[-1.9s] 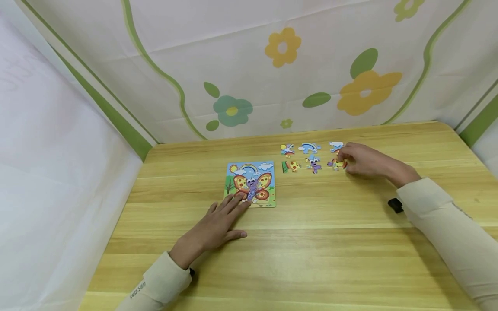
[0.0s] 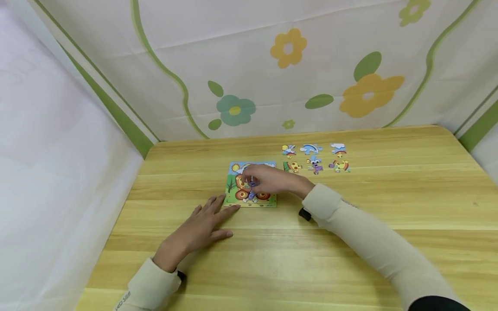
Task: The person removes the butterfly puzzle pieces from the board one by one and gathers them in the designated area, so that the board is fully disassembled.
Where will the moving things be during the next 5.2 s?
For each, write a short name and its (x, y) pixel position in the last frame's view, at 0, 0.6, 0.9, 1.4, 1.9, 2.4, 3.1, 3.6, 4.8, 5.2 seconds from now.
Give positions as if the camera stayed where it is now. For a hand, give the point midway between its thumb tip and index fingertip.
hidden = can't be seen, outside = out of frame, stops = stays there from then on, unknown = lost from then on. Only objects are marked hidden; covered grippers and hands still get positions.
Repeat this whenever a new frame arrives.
right hand: (246, 189) (236, 191) (233, 193) (232, 195) (232, 195) (231, 194) (232, 193) (232, 194) (233, 190) (240, 189)

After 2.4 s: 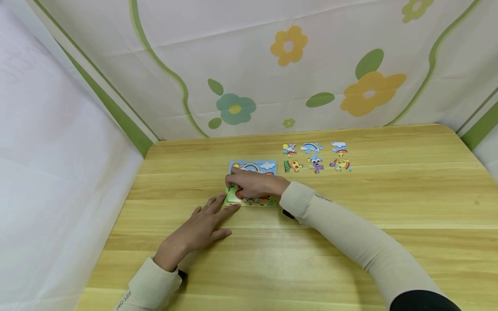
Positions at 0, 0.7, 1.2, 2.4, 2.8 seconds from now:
right hand: (232, 194) (232, 192) (233, 193) (233, 190) (240, 188)

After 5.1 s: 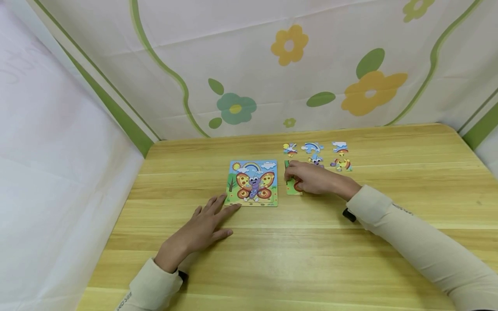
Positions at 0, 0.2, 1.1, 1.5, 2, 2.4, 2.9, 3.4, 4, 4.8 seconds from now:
right hand: (292, 186) (292, 186) (274, 183) (258, 191) (254, 195) (254, 196) (253, 196) stops

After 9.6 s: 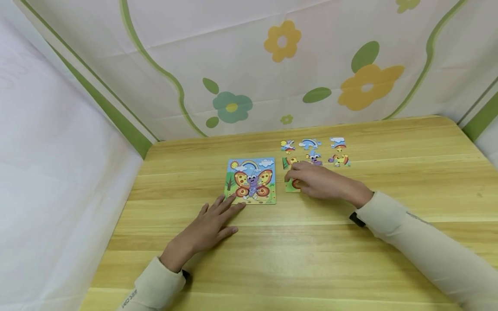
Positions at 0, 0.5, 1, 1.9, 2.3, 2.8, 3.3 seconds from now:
right hand: (293, 185) (264, 190) (261, 196) (260, 198) (260, 199) (260, 198) (262, 194)

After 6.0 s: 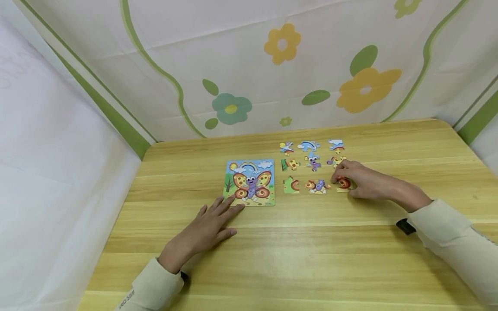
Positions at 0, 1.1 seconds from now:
right hand: (344, 190) (360, 156)

